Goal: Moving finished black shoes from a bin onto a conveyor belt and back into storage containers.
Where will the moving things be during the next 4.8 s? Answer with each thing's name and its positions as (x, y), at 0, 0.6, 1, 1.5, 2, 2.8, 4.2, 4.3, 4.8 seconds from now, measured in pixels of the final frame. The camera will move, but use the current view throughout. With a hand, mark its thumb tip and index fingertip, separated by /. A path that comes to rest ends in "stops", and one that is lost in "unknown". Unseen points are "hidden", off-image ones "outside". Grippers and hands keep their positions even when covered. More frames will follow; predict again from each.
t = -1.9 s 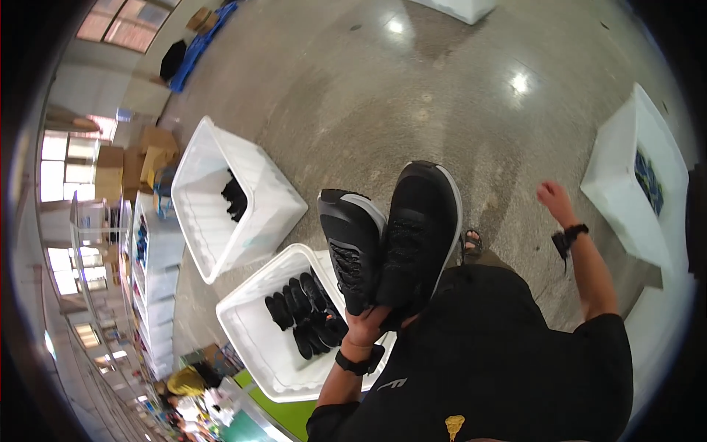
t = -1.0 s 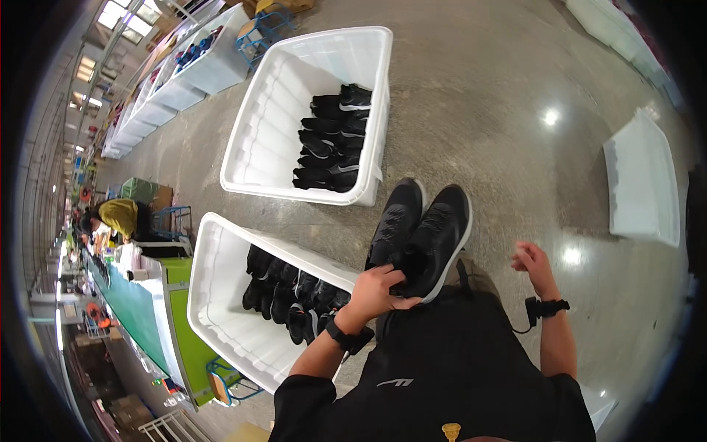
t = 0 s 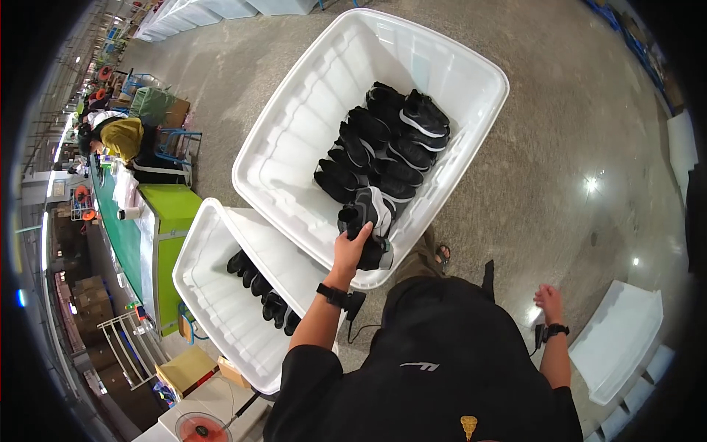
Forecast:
pair of black sneakers with white soles: (367, 224) (355, 189) (339, 181) (338, 183) (330, 177) (348, 214) hidden hidden hidden
left hand: (370, 226)/(368, 230) (354, 184)/(360, 189) (320, 182)/(328, 177) (321, 187)/(328, 180) (302, 185)/(308, 177) (381, 242)/(384, 241) (371, 431)/(374, 430) (366, 434)/(369, 431) (340, 435)/(345, 435)
right hand: (543, 286)/(539, 288) (548, 262)/(546, 263) (546, 244)/(546, 243) (552, 248)/(552, 244) (550, 245)/(548, 242) (536, 262)/(534, 262) (336, 377)/(340, 369) (326, 370)/(331, 362) (283, 371)/(288, 366)

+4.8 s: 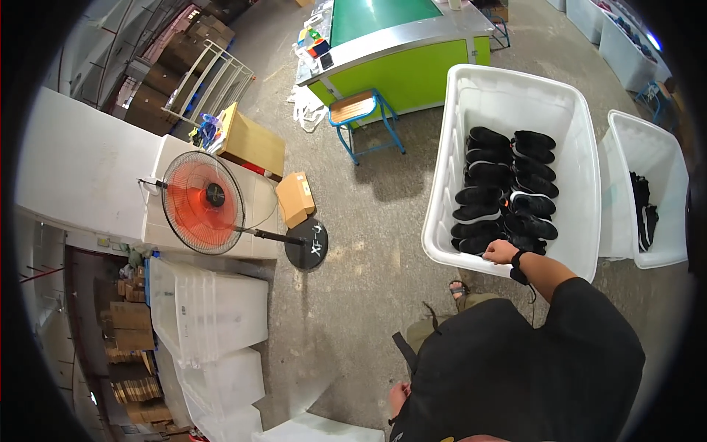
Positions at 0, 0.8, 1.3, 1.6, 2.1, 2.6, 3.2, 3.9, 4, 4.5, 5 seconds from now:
left hand: (403, 383)/(407, 387) (310, 274)/(312, 276) (324, 233)/(325, 237) (326, 194)/(327, 197) (343, 121)/(343, 125) (356, 78)/(356, 81) (358, 67)/(359, 68) (354, 67)/(357, 72) (352, 69)/(356, 73) stops
right hand: (484, 256)/(488, 257) (441, 260)/(443, 264) (441, 238)/(442, 245) (438, 171)/(440, 177) (459, 145)/(458, 149) (452, 122)/(452, 131) (451, 62)/(453, 66) (428, 51)/(443, 45) (426, 52)/(442, 44) (421, 48)/(434, 40) (421, 47)/(434, 39)

